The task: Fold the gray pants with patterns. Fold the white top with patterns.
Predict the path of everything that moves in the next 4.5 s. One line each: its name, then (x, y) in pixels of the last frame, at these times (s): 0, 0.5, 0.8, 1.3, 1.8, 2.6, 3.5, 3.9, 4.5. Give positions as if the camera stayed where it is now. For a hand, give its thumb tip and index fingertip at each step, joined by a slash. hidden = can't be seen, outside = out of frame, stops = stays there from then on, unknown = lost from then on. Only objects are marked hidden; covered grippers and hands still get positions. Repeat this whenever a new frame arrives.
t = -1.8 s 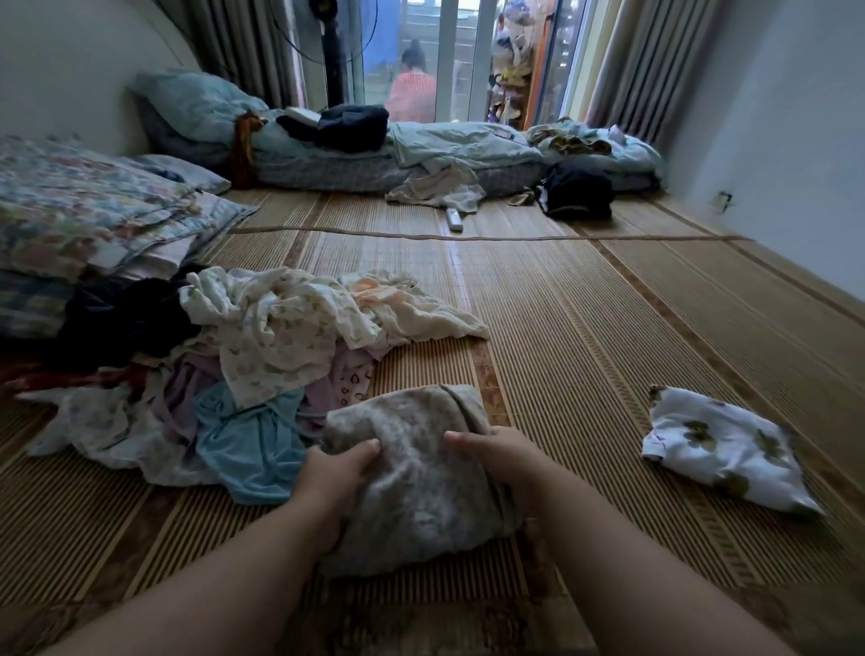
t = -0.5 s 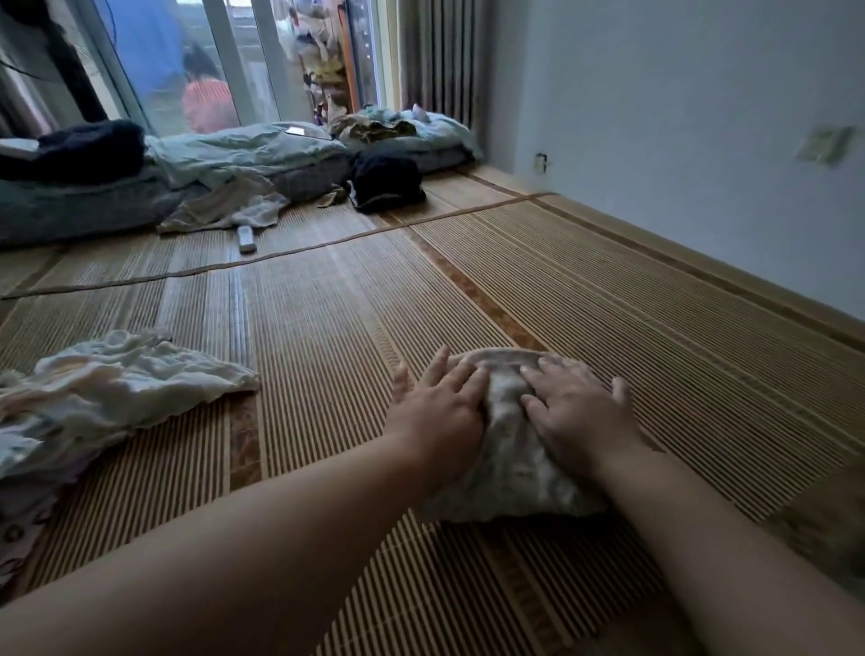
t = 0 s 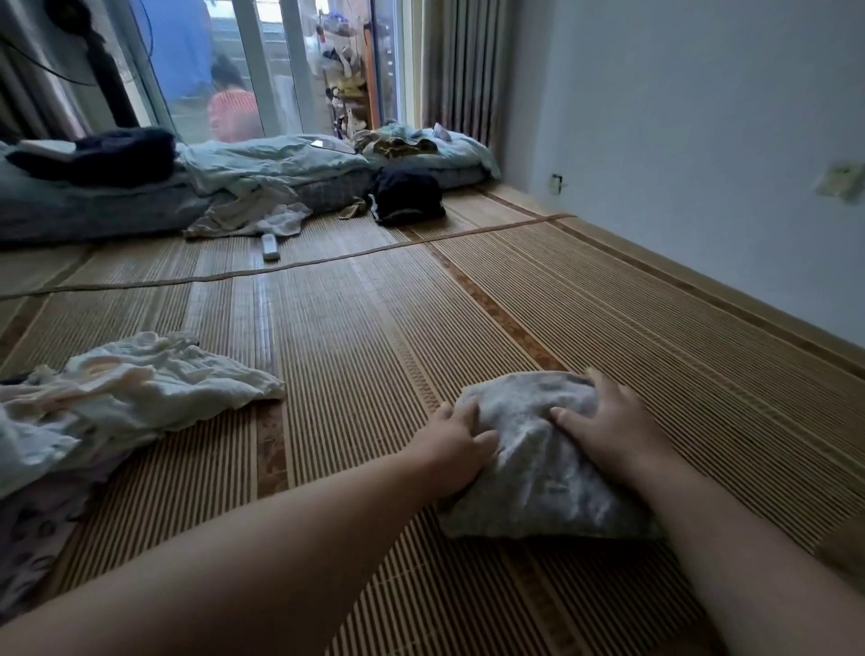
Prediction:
gray patterned pants: (534, 460) (537, 442) (468, 358) (360, 391) (419, 413) (445, 418) stops
white floral-patterned top: (27, 440) (27, 440) (27, 440) (27, 440) (27, 440) (27, 440) outside (38, 453) (179, 602)
left hand: (504, 434)/(480, 397) (485, 435)/(477, 449) (400, 359)/(420, 377) (327, 377)/(286, 335) (402, 432)/(402, 384) (161, 498)/(152, 417) outside unknown
right hand: (550, 403)/(586, 365) (557, 386)/(561, 385) (481, 298)/(484, 298) (367, 340)/(388, 307) (396, 417)/(428, 365) (177, 455)/(209, 387) outside unknown

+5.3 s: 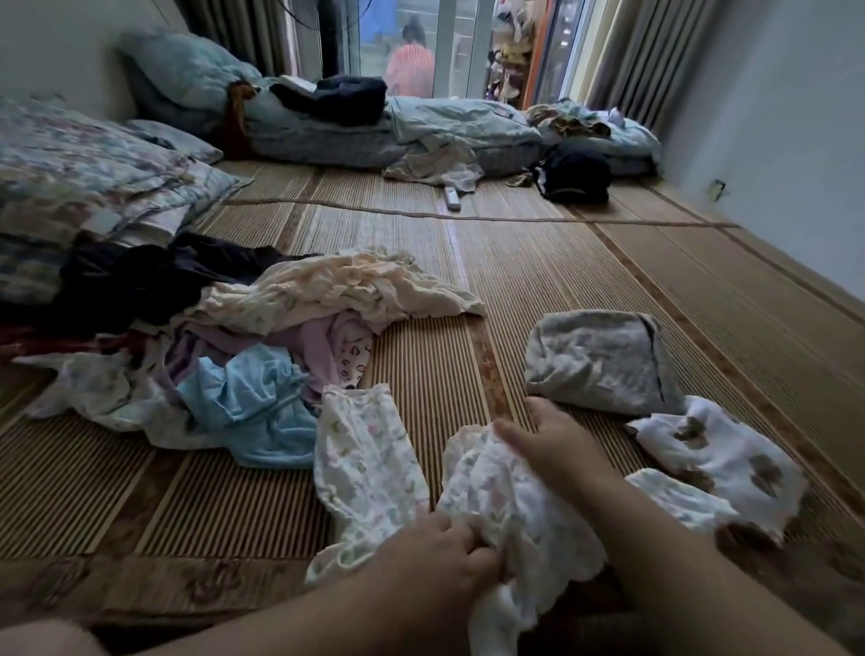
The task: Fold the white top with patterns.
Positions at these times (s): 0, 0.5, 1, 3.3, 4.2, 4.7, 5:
white floral-patterned top: (466, 514) (477, 465) (600, 385) (460, 442) (408, 503) (418, 499) (417, 504)
left hand: (478, 598)/(486, 564) (480, 405)/(470, 356) (562, 344)/(562, 350) (334, 303)/(327, 300) (207, 500)/(169, 476) (157, 487)/(153, 481) (164, 348)/(196, 345)
right hand: (495, 424)/(525, 402) (551, 294)/(548, 290) outside (611, 244)/(606, 263) (604, 472)/(640, 458) (651, 492)/(672, 503) (542, 343)/(546, 361)

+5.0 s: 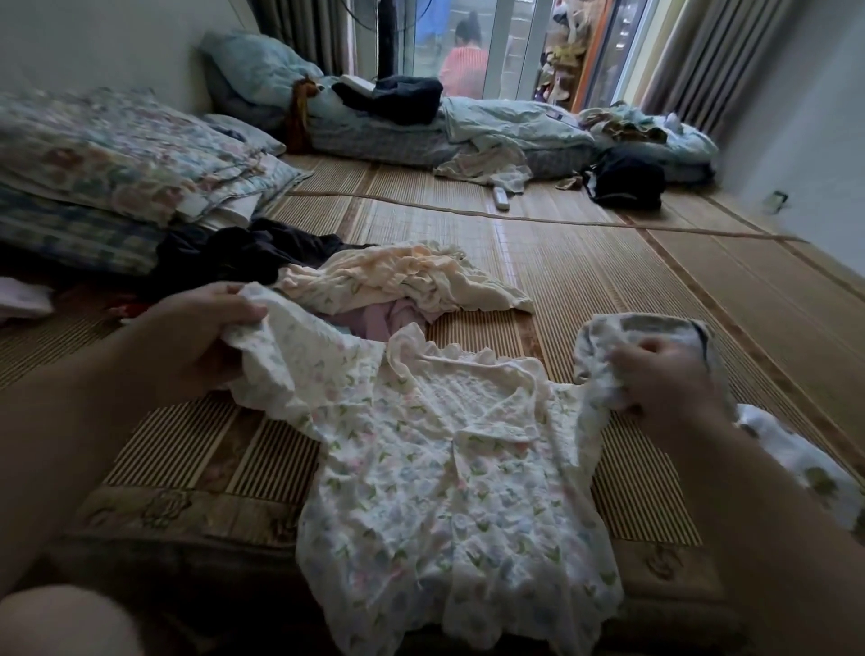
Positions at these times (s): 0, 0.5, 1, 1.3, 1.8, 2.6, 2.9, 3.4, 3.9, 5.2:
white floral-patterned top: (457, 487) (458, 499) (447, 474) (477, 435) (485, 439) (498, 473) (495, 472) (499, 467) (552, 425) (635, 366)
light blue underwear: (305, 347) (305, 347) (305, 347) (305, 347) (305, 347) (305, 347) (310, 434) (270, 412) stops
left hand: (271, 314)/(298, 314) (490, 345)/(479, 358) (386, 369)/(368, 368) (416, 296)/(412, 301) (378, 428)/(383, 431) (485, 571)/(526, 550) (411, 520)/(435, 446) (404, 495)/(436, 419) (528, 360)/(518, 384) (644, 320)/(639, 290)
right hand: (603, 336)/(604, 354) (534, 368)/(526, 370) (513, 398)/(530, 387) (551, 326)/(559, 322) (617, 479)/(604, 455) (535, 460)/(517, 445) (499, 644)/(461, 533) (500, 579)/(474, 531) (625, 401)/(598, 419) (674, 327)/(679, 303)

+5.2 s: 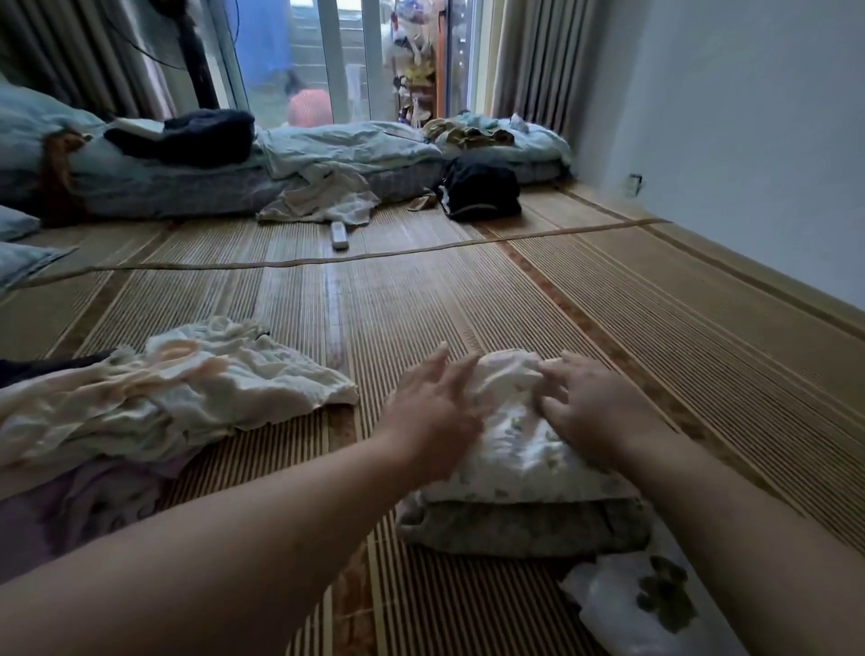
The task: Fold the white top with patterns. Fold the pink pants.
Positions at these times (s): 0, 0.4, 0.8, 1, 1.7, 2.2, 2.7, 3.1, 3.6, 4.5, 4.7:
white floral-patterned top: (514, 436) (515, 436) (521, 412) stops
pale pink short pants: (135, 385) (135, 385) (135, 385) (98, 426) (94, 437) (110, 438) outside outside outside outside outside
left hand: (487, 399)/(476, 348) (462, 446)/(440, 392) (34, 528)/(49, 443) outside outside outside unknown
right hand: (534, 393)/(537, 351) (506, 411)/(542, 357) (150, 468)/(181, 381) outside/(31, 375) outside outside/(38, 394) unknown

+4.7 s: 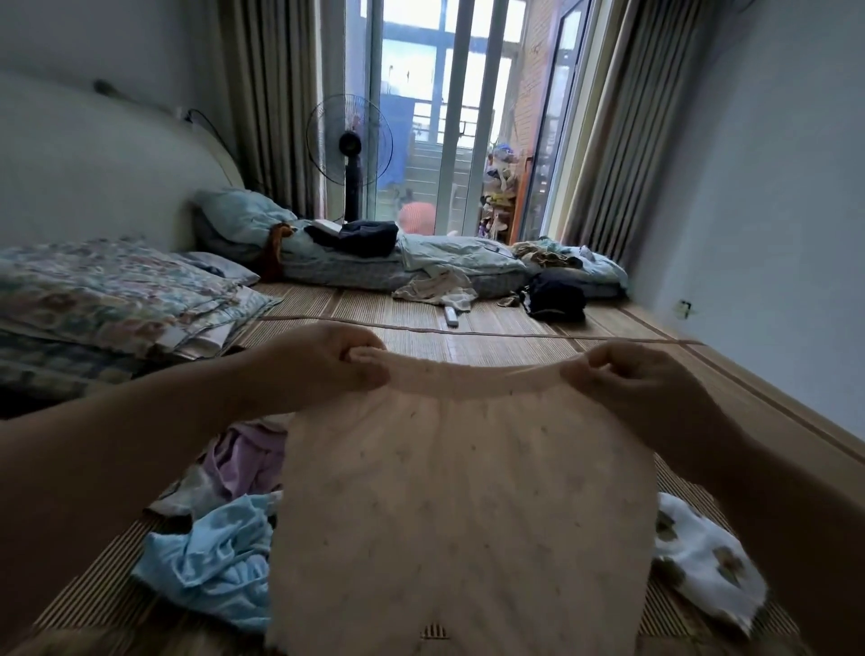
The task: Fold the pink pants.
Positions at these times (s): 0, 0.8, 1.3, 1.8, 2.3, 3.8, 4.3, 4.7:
pale pink short pants: (459, 500) (475, 511) (468, 394) (450, 551) (463, 565) (593, 420) (575, 433) (565, 418)
left hand: (387, 372)/(377, 376) (453, 400)/(451, 369) (464, 324)/(455, 325) outside/(425, 631) (424, 598)/(442, 602) (555, 401)/(555, 402) (552, 428)/(554, 415) (507, 451)/(504, 420)
right hand: (558, 360)/(561, 379) (499, 393)/(492, 374) (513, 343)/(514, 345) outside (489, 626)/(490, 622) (632, 407)/(628, 411) (602, 432)/(596, 421) (558, 415)/(561, 393)

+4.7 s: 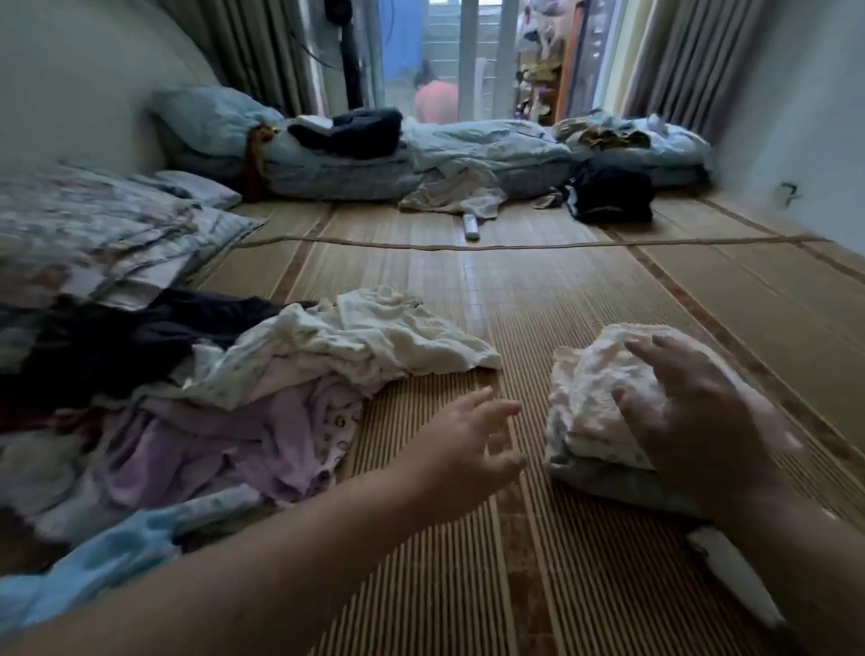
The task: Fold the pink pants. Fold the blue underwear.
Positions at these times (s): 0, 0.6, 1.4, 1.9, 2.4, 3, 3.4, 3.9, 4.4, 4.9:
light blue underwear: (88, 565) (76, 647) outside outside outside outside hidden outside outside outside
left hand: (527, 449)/(525, 393) outside/(85, 569) (95, 477)/(113, 505) (226, 469)/(257, 517) (258, 487)/(242, 520) unknown
right hand: (619, 387)/(625, 346) outside/(166, 605) (435, 558)/(357, 584) (596, 516)/(567, 510) (749, 332)/(734, 397) (513, 370)/(480, 400) unknown

